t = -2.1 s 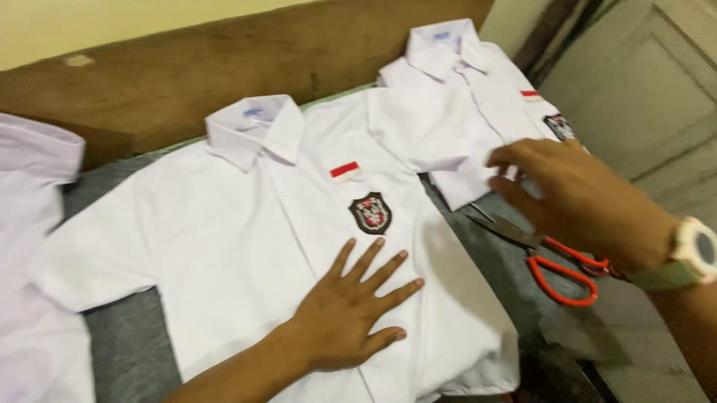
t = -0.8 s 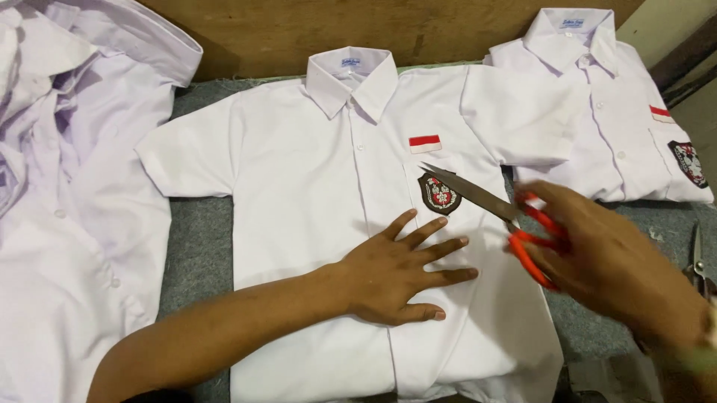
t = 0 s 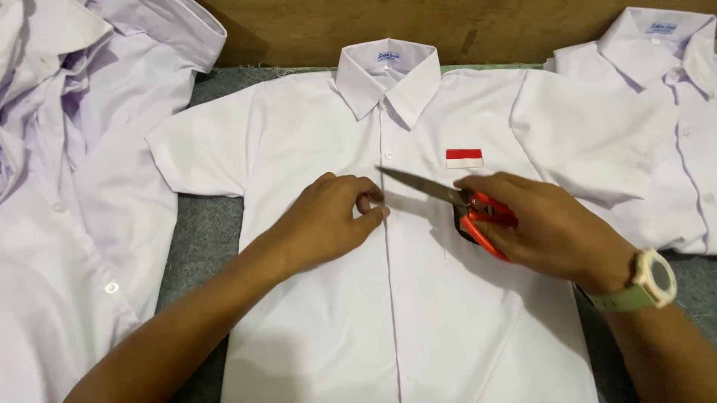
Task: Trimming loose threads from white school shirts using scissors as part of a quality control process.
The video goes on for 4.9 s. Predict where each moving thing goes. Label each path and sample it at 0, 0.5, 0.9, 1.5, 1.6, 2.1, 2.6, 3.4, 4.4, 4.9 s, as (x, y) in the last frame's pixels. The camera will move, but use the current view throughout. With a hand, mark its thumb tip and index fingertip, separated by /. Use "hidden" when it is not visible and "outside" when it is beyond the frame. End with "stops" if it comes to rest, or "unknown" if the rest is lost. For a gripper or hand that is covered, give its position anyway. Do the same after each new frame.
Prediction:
red-handled scissors: (464, 200) (486, 239) (487, 255) (495, 257) (496, 261) (496, 262) (496, 260) (494, 262) (498, 267) (497, 271)
left hand: (379, 209)/(379, 206) (391, 202)/(384, 191) (386, 202)/(377, 190) (387, 197)/(379, 188) (388, 200)/(380, 187) (393, 206)/(388, 194) (393, 205)/(389, 193) (392, 209)/(383, 199) stops
right hand: (475, 223)/(459, 184) (501, 265)/(481, 233) (511, 277)/(485, 249) (518, 283)/(494, 244) (519, 284)/(497, 243) (517, 286)/(497, 242) (515, 278)/(497, 241) (510, 285)/(493, 243) (517, 293)/(497, 245) (516, 295)/(497, 247)

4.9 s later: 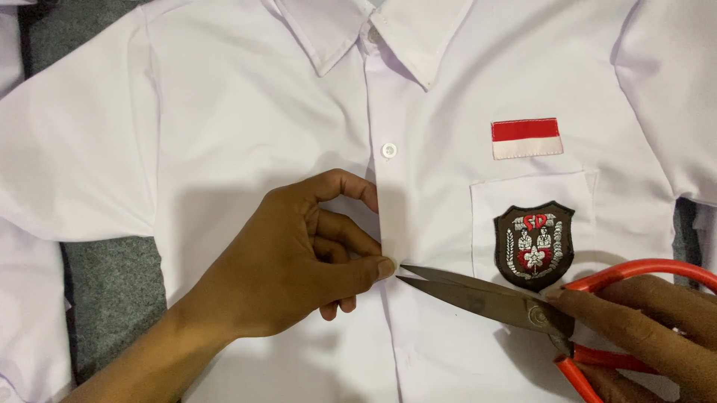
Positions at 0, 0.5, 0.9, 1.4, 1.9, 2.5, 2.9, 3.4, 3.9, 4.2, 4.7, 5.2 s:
red-handled scissors: (549, 319) (544, 296) (545, 292) (544, 292) (543, 291) (538, 277) (534, 279) (535, 278) (532, 277) (534, 278) (536, 272) (528, 279)
right hand: (575, 355)/(555, 290) (588, 332)/(548, 269) (592, 324)/(545, 272) (590, 326)/(546, 273) (588, 322)/(545, 271) (574, 287)/(541, 253) (564, 288)/(540, 256) (551, 290)/(537, 254) (569, 292)/(536, 250) (562, 290)/(536, 255) (577, 275)/(542, 246) (561, 304)/(529, 248)

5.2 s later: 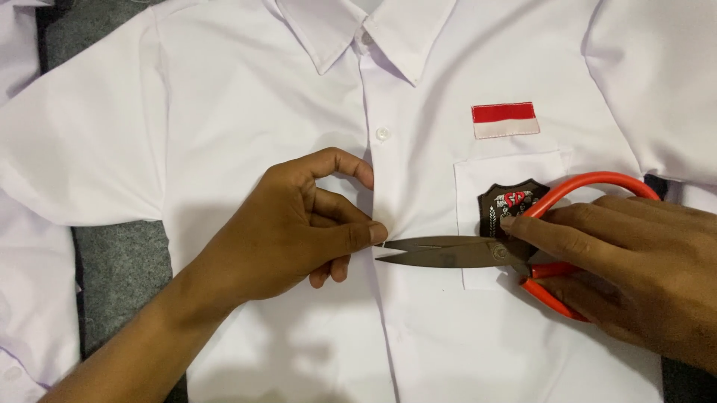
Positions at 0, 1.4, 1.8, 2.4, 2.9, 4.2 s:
red-handled scissors: (511, 252) (546, 202) (545, 209) (527, 244) (519, 243) (503, 248)
left hand: (388, 234)/(371, 204) (386, 259)/(391, 241) (382, 231)/(385, 241) (377, 218)/(379, 228) (378, 238)/(389, 229) (386, 230)/(390, 241)
right hand: (543, 274)/(511, 221) (561, 228)/(562, 159) (569, 236)/(559, 169) (556, 279)/(539, 202) (551, 275)/(529, 205) (532, 264)/(516, 203)

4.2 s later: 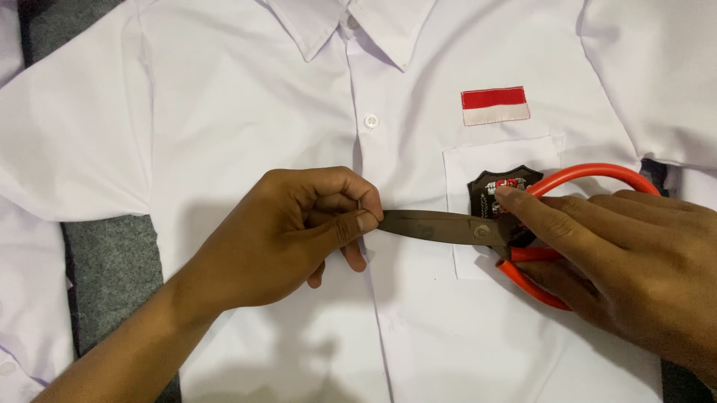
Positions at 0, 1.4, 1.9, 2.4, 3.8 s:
red-handled scissors: (495, 233) (539, 171) (532, 173) (529, 181) (518, 228)
left hand: (375, 217)/(380, 229) outside outside unknown
right hand: (525, 249)/(507, 187) (575, 214)/(564, 132) (566, 221)/(560, 135) (564, 227)/(555, 143) (540, 251)/(525, 173)

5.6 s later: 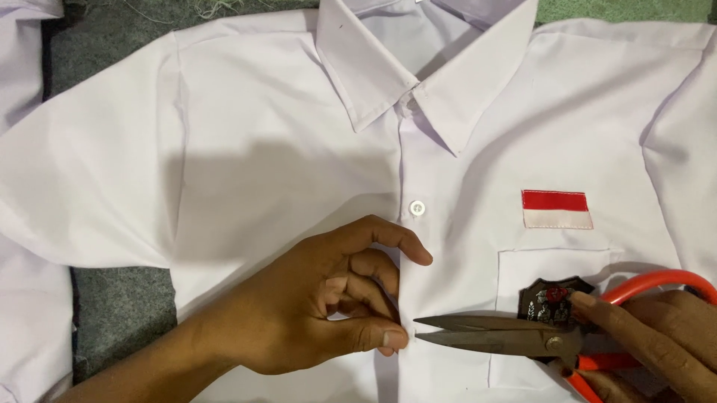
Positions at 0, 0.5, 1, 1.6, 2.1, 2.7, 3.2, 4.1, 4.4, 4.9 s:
red-handled scissors: (565, 343) (562, 341) (557, 337) (548, 344) (542, 344) (536, 344) (533, 348) (560, 349) (540, 337) (531, 346)
left hand: (406, 344)/(423, 267) (403, 339)/(425, 268) (407, 342)/(426, 271) (412, 357)/(425, 248) (412, 354)/(426, 247) (413, 354)/(426, 248) (411, 357)/(427, 249) (413, 352)/(414, 353) (413, 353)/(417, 356) (417, 356)/(422, 355)
right hand: (587, 361)/(578, 292) (590, 358)/(575, 285) (583, 360)/(569, 282) (580, 356)/(563, 293) (563, 346)/(556, 299) (555, 344)/(552, 299) (563, 353)/(550, 303) (579, 378)/(574, 303) (574, 364)/(559, 297) (547, 363)/(549, 307)

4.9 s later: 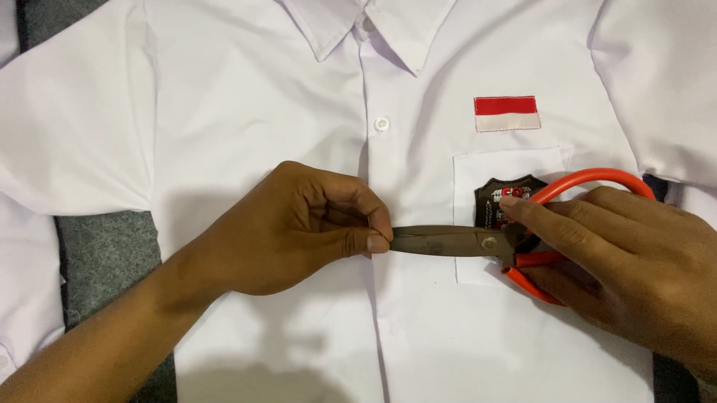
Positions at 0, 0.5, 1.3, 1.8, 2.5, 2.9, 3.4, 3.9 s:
red-handled scissors: (501, 242) (502, 242) (541, 213) (521, 230) (514, 233) (513, 234) (515, 242) (511, 242)
left hand: (388, 243)/(393, 244) (385, 238)/(388, 243) (283, 141)/(298, 113) (386, 242)/(388, 235) (374, 233)/(383, 232) (374, 223)/(377, 230) stops
right hand: (518, 258)/(512, 198) (526, 251)/(516, 200) (578, 256)/(558, 176) (571, 261)/(532, 191) (569, 262)/(517, 191) (566, 265)/(518, 191) (563, 271)/(519, 196) (561, 282)/(514, 207)

